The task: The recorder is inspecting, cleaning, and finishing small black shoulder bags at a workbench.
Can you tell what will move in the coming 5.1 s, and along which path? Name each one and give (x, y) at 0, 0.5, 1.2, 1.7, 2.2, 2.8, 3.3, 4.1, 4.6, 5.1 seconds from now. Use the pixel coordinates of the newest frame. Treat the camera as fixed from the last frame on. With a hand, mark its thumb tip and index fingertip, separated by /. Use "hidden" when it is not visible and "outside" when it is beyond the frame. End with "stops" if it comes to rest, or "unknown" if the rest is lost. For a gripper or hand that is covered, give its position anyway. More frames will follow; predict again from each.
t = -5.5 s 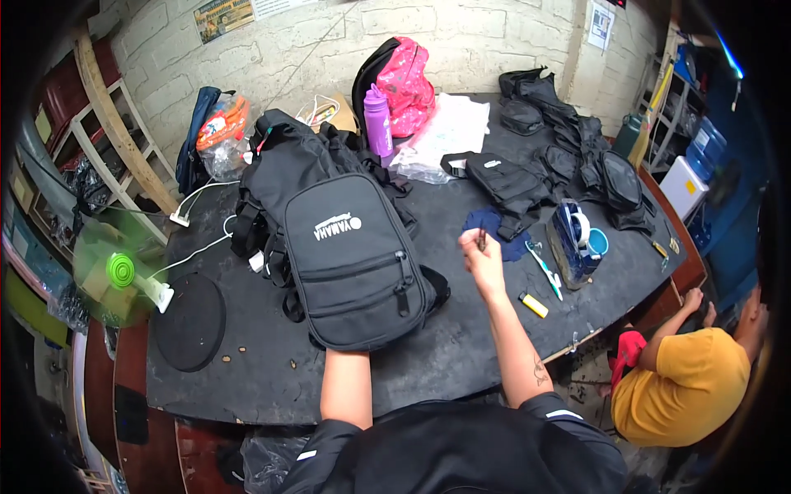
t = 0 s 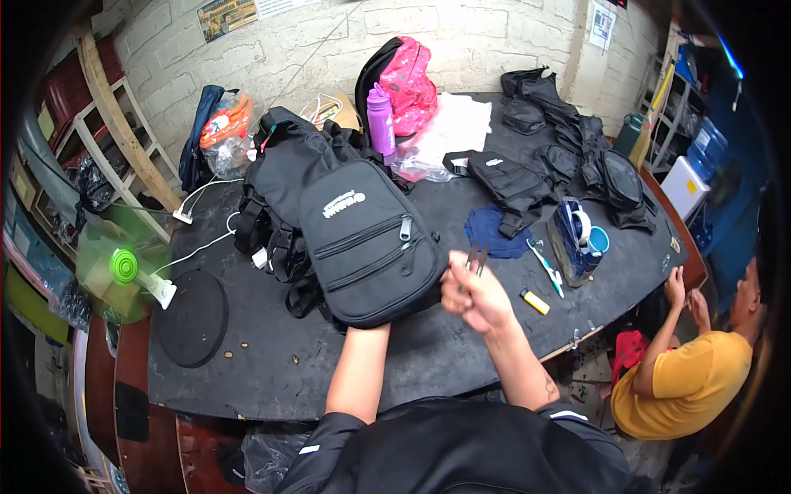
small black Yamaha shoulder bag: (370, 243) (379, 244) (357, 237) (356, 237) (366, 240) (351, 238) (374, 232) (452, 264) (436, 294) (436, 305)
green-handled thread snips: (475, 264) (479, 244) (499, 213) (497, 225) (514, 224) (500, 232) (455, 276) (499, 272) (464, 276) (440, 270)
left hand: (410, 258)/(385, 229) (342, 253)/(369, 224) (343, 250)/(367, 219) (345, 249)/(370, 219) (356, 254)/(378, 223) (332, 259)/(355, 226) (366, 234)/(386, 210) (411, 271)/(420, 248) (410, 262)/(401, 256) (406, 261)/(407, 263)
right hand: (456, 263)/(448, 275) (452, 240)/(451, 248) (467, 208)/(465, 216) (466, 222)/(465, 233) (490, 213)/(486, 225) (480, 223)/(481, 235) (441, 257)/(442, 260) (493, 260)/(499, 266) (453, 274)/(466, 258) (439, 275)/(446, 262)

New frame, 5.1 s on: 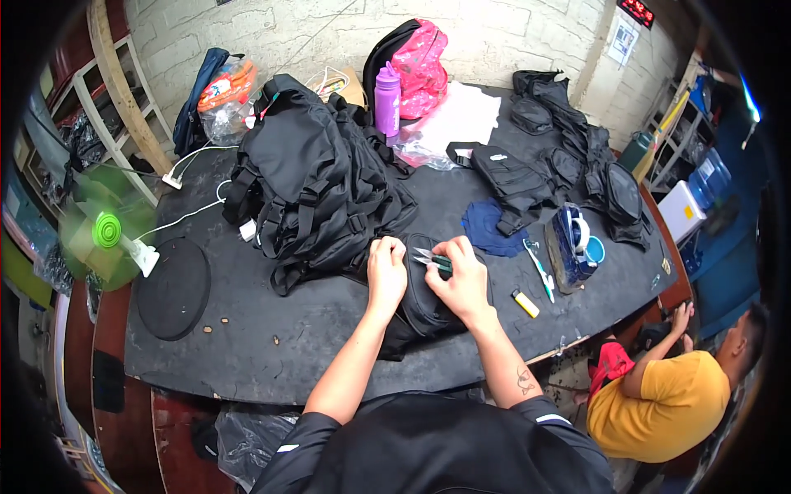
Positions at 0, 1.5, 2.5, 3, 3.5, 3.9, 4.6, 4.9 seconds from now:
small black Yamaha shoulder bag: (426, 296) (431, 299) (440, 306) (442, 304) (443, 299) (446, 289) (436, 277) (436, 276)
green-handled thread snips: (435, 261) (423, 259) (437, 287) (441, 290) (457, 278) (470, 307) (450, 290) (424, 298)
left hand: (399, 247)/(400, 249) (403, 255)/(403, 250) (407, 277)/(408, 276) (416, 290)/(414, 284) (398, 279)/(398, 266) (420, 316)/(426, 305) (393, 291)/(394, 288) (403, 300)/(404, 295)
right hand: (434, 265)/(442, 253) (428, 265)/(432, 254) (436, 294)/(445, 280) (442, 299)/(451, 289) (451, 293)/(461, 271) (456, 341)/(471, 285) (438, 310)/(450, 275) (436, 306)/(435, 289)

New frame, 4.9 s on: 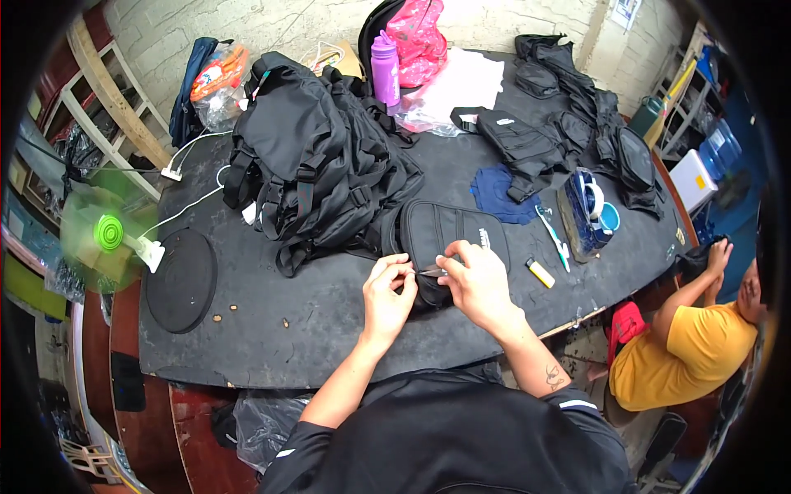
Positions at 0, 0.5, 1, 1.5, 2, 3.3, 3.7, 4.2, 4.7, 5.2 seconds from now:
green-handled thread snips: (434, 272) (430, 270) (453, 261) (432, 273) (470, 272) (427, 270) (423, 270) (429, 269) (464, 264) (464, 280)
left hand: (412, 275)/(412, 269) (414, 274)/(414, 271) (413, 275)/(415, 264) (418, 275)/(416, 271) (419, 286)/(423, 278) (412, 275)/(408, 271) (411, 274)/(408, 270) (409, 274)/(408, 270) (389, 272)/(383, 258) (417, 269)/(408, 253)
right hand: (446, 279)/(445, 261) (443, 276)/(443, 266) (453, 271)/(458, 255) (443, 281)/(442, 266) (463, 309)/(469, 253) (440, 275)/(438, 260) (433, 277)/(434, 261) (437, 276)/(438, 265) (456, 275)/(463, 251) (448, 284)/(455, 266)

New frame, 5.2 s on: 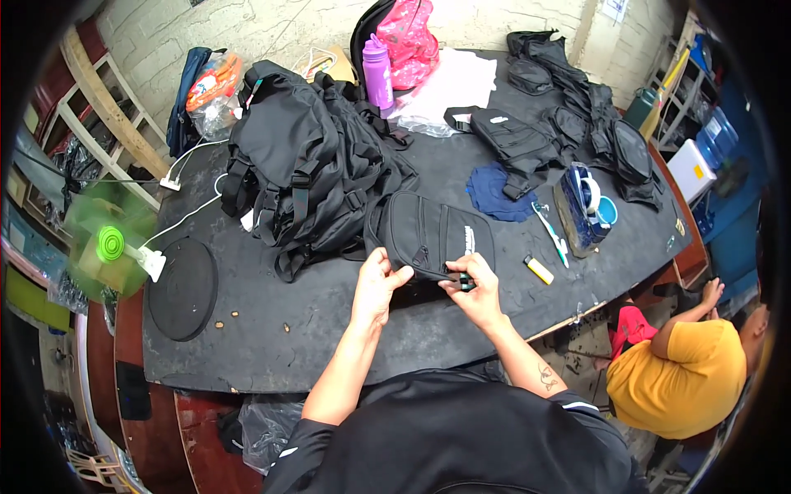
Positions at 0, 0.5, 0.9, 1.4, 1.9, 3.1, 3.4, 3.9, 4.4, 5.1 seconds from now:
green-handled thread snips: (461, 279) (449, 279) (439, 255) (424, 256) (506, 234) (427, 176) hidden hidden hidden hidden
left hand: (414, 270)/(405, 254) (397, 254)/(396, 246) (392, 247)/(392, 246) (392, 254)/(395, 255) (380, 214)/(378, 206) (406, 195)/(418, 190) (413, 199)/(424, 191) (415, 203)/(423, 194) (423, 216)/(426, 201) (439, 230)/(427, 194)
right hand: (445, 283)/(451, 265) (431, 278)/(443, 267) (430, 264)/(444, 241) (428, 260)/(434, 246) (484, 241)/(505, 226) (439, 182)/(444, 172) (435, 184)/(438, 174) (453, 212)/(455, 204) (446, 208)/(449, 196) (453, 214)/(453, 195)

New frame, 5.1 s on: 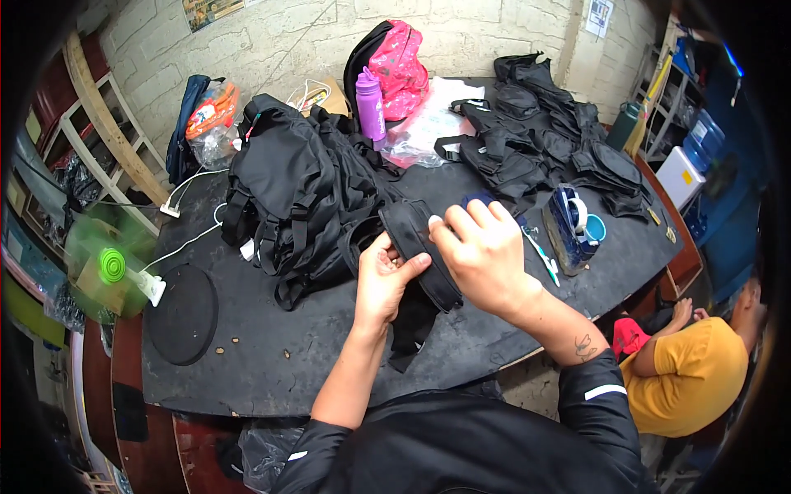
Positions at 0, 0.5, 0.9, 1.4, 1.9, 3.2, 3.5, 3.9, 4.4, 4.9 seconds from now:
green-handled thread snips: hidden (439, 225) (439, 228) (434, 229) (435, 245) hidden hidden hidden hidden (446, 246)
left hand: (430, 258)/(419, 225) (426, 256)/(417, 227) (425, 256)/(418, 227) (442, 284)/(417, 226) (425, 273)/(401, 221) (429, 278)/(417, 230) (425, 277)/(414, 233) (417, 274)/(405, 231) (425, 279)/(415, 232) (416, 265)/(401, 224)
right hand: (443, 243)/(442, 226) (451, 251)/(452, 237) (454, 258)/(448, 237) (448, 259)/(449, 245) (459, 268)/(453, 252) (447, 261)/(446, 247) (448, 264)/(446, 252) (456, 273)/(452, 257) (440, 250)/(440, 237) (456, 251)/(459, 244)

